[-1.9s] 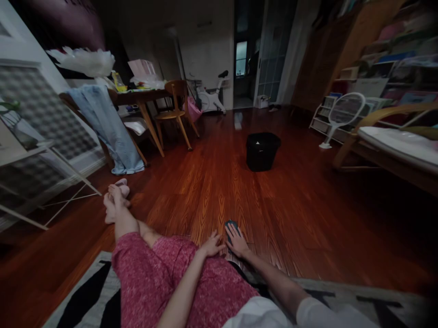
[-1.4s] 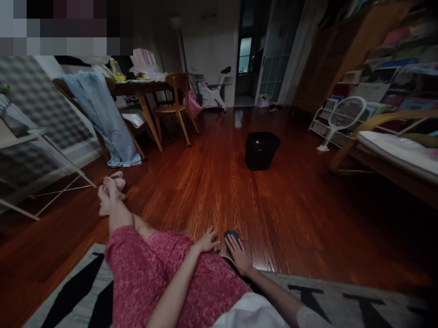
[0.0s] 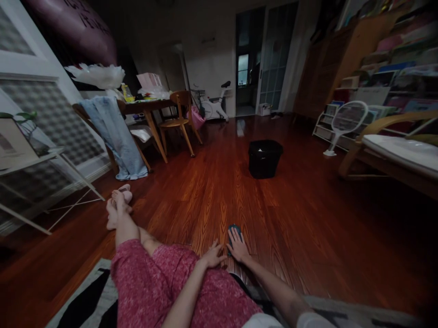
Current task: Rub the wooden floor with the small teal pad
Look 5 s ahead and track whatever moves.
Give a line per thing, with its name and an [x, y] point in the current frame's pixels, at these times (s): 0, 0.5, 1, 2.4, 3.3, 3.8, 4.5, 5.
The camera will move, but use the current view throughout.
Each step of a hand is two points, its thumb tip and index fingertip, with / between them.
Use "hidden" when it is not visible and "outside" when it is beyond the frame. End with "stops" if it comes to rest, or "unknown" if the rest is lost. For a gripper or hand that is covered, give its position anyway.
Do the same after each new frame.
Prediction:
small teal pad: [235, 234] [238, 236] [246, 254] [250, 232] [249, 238] [244, 233] [240, 249] [236, 241]
right hand: [227, 243]/[227, 230] [231, 247]/[230, 234] [240, 268]/[237, 251] [241, 238]/[243, 228] [240, 246]/[241, 234] [237, 241]/[237, 229] [233, 261]/[231, 245] [229, 253]/[228, 239]

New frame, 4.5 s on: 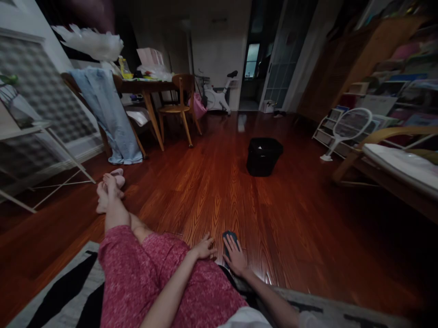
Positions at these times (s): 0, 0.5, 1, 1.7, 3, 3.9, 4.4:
small teal pad: [230, 241] [227, 234] [226, 226] [224, 230] [228, 238] [243, 245] [242, 223]
right hand: [222, 252]/[222, 237] [218, 245]/[219, 231] [218, 235]/[219, 223] [216, 242]/[217, 228] [220, 251]/[220, 236] [234, 255]/[234, 241] [234, 229]/[236, 219]

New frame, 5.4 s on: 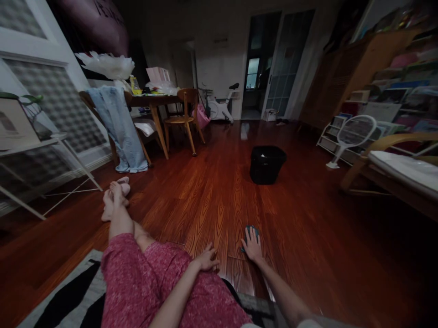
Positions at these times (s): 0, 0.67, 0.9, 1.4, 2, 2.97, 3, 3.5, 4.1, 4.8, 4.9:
small teal pad: [252, 236] [253, 239] [254, 239] [261, 254] [254, 263] [255, 258] [255, 254] [246, 260] [241, 234] [246, 238] [244, 234]
right hand: [242, 239]/[245, 230] [247, 242]/[248, 231] [247, 241]/[248, 230] [254, 256]/[253, 242] [248, 269]/[246, 254] [248, 260]/[247, 246] [248, 255]/[248, 242] [239, 265]/[239, 251] [232, 237]/[235, 226] [239, 241]/[239, 230] [238, 237]/[240, 227]

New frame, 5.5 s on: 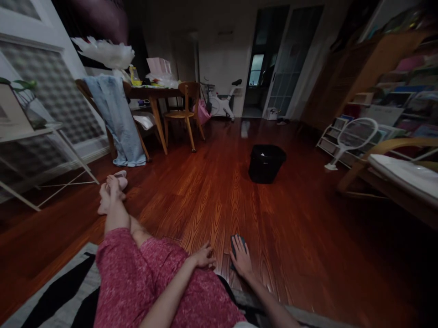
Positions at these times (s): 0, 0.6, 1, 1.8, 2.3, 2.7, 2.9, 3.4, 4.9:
small teal pad: [239, 246] [260, 255] [279, 247] [230, 239] [223, 229] [187, 227] [203, 227] [230, 236] [234, 250]
left hand: [217, 261]/[214, 248] [217, 261]/[213, 248] [217, 262]/[213, 248] [229, 252]/[232, 235] [224, 233]/[221, 222] [190, 228]/[183, 223] [209, 231]/[204, 222] [234, 245]/[235, 233] [241, 270]/[242, 250]
right hand: [231, 249]/[231, 236] [256, 261]/[252, 247] [269, 242]/[277, 236] [270, 237]/[267, 226] [271, 240]/[268, 228] [267, 247]/[268, 234] stops

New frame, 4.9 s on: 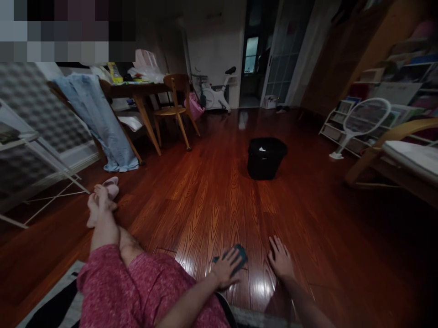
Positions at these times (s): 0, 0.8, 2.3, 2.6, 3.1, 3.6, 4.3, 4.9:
small teal pad: [234, 259] [231, 258] [232, 267] [220, 246] [241, 271] [201, 241] [224, 248] [244, 270]
left hand: [242, 282]/[243, 258] [235, 274]/[232, 251] [236, 290]/[237, 262] [225, 257]/[221, 238] [243, 294]/[246, 265] [206, 248]/[202, 233] [225, 259]/[224, 240] [246, 289]/[248, 265]

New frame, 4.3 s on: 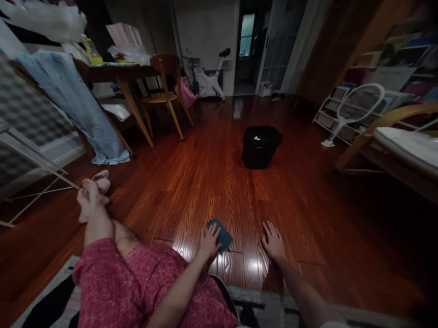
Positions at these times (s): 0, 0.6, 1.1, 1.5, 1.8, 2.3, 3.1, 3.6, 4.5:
small teal pad: [220, 235] [239, 254] [185, 224] [177, 225] [223, 234] [239, 249] [282, 255] [266, 243] [276, 252]
left hand: [221, 245]/[220, 228] [241, 271]/[243, 249] [189, 226]/[185, 217] [183, 227]/[176, 221] [228, 246]/[225, 229] [221, 251]/[221, 231] [214, 266]/[213, 248] [214, 274]/[212, 249] [214, 258]/[212, 241]
right hand: [264, 236]/[262, 223] [264, 236]/[263, 223] [264, 236]/[263, 222] [264, 236]/[263, 223] [264, 236]/[263, 223] [261, 234]/[260, 219] [260, 246]/[260, 232] [259, 242]/[257, 230] [259, 242]/[268, 234]

